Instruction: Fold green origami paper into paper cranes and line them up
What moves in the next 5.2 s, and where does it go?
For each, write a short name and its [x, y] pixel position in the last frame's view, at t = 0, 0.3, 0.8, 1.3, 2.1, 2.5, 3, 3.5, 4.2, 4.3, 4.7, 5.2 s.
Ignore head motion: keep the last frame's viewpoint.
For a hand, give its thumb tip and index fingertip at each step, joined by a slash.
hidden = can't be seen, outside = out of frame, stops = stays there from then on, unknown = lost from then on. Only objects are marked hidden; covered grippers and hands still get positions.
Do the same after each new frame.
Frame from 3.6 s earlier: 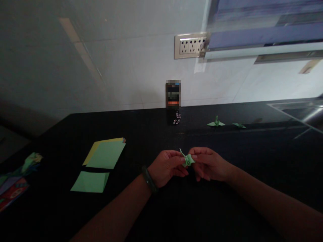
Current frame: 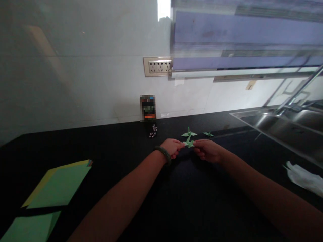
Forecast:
light green paper crane: [189, 143] [179, 136] stops
left hand: [188, 143]/[184, 146] [177, 135]/[176, 137] [174, 130]/[173, 130] unknown
right hand: [191, 144]/[195, 146] [187, 133]/[190, 137] [202, 135]/[203, 138] [203, 135]/[203, 139] [193, 136]/[190, 132] [201, 132]/[199, 128] [180, 146]/[181, 148] [180, 136]/[179, 133] [179, 134]/[176, 134] stops

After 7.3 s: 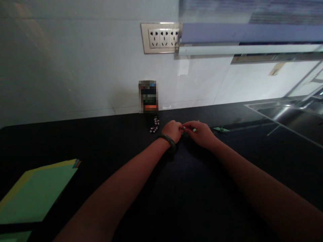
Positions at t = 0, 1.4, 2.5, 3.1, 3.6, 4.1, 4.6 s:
left hand: [183, 130]/[183, 130] [182, 130]/[185, 129] [173, 129]/[177, 128] [77, 152]/[81, 154] [31, 184]/[34, 186] [30, 198]/[21, 182] [35, 192]/[31, 176]
right hand: [187, 129]/[183, 128] [187, 131]/[184, 131] [190, 123]/[191, 127] [185, 128]/[188, 131] [203, 106]/[206, 116] [192, 127]/[196, 129] [186, 129]/[189, 130]

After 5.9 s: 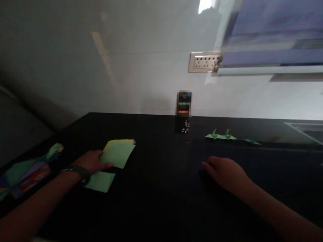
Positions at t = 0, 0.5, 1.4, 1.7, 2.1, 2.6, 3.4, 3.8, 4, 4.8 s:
green origami paper sheet: [118, 154] [121, 154] [176, 149] [202, 165] [191, 170] [187, 169] [186, 167] stops
left hand: [111, 163]/[104, 156] [128, 165]/[120, 152] [170, 157]/[173, 149] [189, 167]/[196, 161] [184, 187]/[188, 166] [184, 180]/[183, 181] [175, 167]/[176, 162] [175, 166]/[174, 164] [175, 167]/[174, 165] [175, 167]/[174, 162]
right hand: [204, 164]/[210, 172] [181, 168]/[187, 175] [206, 159]/[207, 165] [210, 165]/[204, 155] [210, 172]/[204, 174] [202, 178]/[198, 179] [197, 167]/[201, 174] [198, 165]/[201, 172] stops

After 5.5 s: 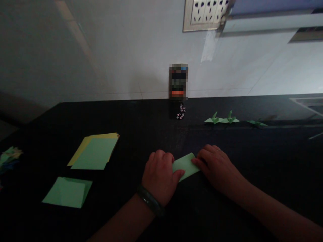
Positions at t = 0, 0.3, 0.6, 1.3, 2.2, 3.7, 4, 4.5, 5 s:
green origami paper sheet: [182, 168] [182, 169] [184, 171] [188, 175] [189, 176] [189, 180] [191, 175] [193, 166] [193, 165]
left hand: [182, 171]/[174, 164] [181, 172]/[173, 162] [181, 175]/[175, 169] [183, 181]/[179, 173] [188, 169]/[185, 169] [188, 170]/[187, 174] [191, 173]/[187, 168] [186, 162]/[182, 166] [186, 162]/[183, 167]
right hand: [195, 159]/[199, 164] [195, 159]/[195, 157] [194, 162]/[189, 154] [197, 174]/[193, 166] [198, 164]/[200, 169] [197, 165]/[199, 171] [200, 163]/[200, 168] [206, 156]/[206, 162] [206, 156]/[206, 161]

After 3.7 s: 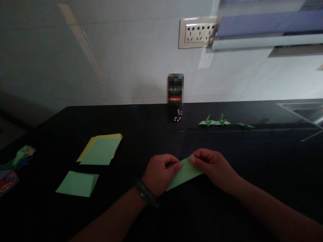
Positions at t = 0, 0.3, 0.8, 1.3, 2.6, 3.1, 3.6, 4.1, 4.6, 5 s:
green origami paper sheet: [183, 172] [185, 167] [186, 160] [186, 159] [186, 159] [185, 160] [186, 160] [188, 171] [185, 169] [198, 152]
left hand: [182, 164]/[181, 167] [184, 165]/[181, 162] [180, 156]/[177, 161] [180, 156]/[178, 162] [180, 156]/[176, 161] [179, 156]/[176, 162] [179, 157]/[176, 162] [185, 166]/[182, 174] [190, 169]/[186, 167] [190, 167]/[186, 166]
right hand: [189, 159]/[191, 165] [192, 157]/[193, 162] [197, 151]/[198, 157] [197, 151]/[197, 156] [196, 150]/[197, 158] [196, 149]/[199, 159] [196, 149]/[199, 159] [190, 165]/[190, 169] [188, 163]/[189, 171] [199, 148]/[199, 154]

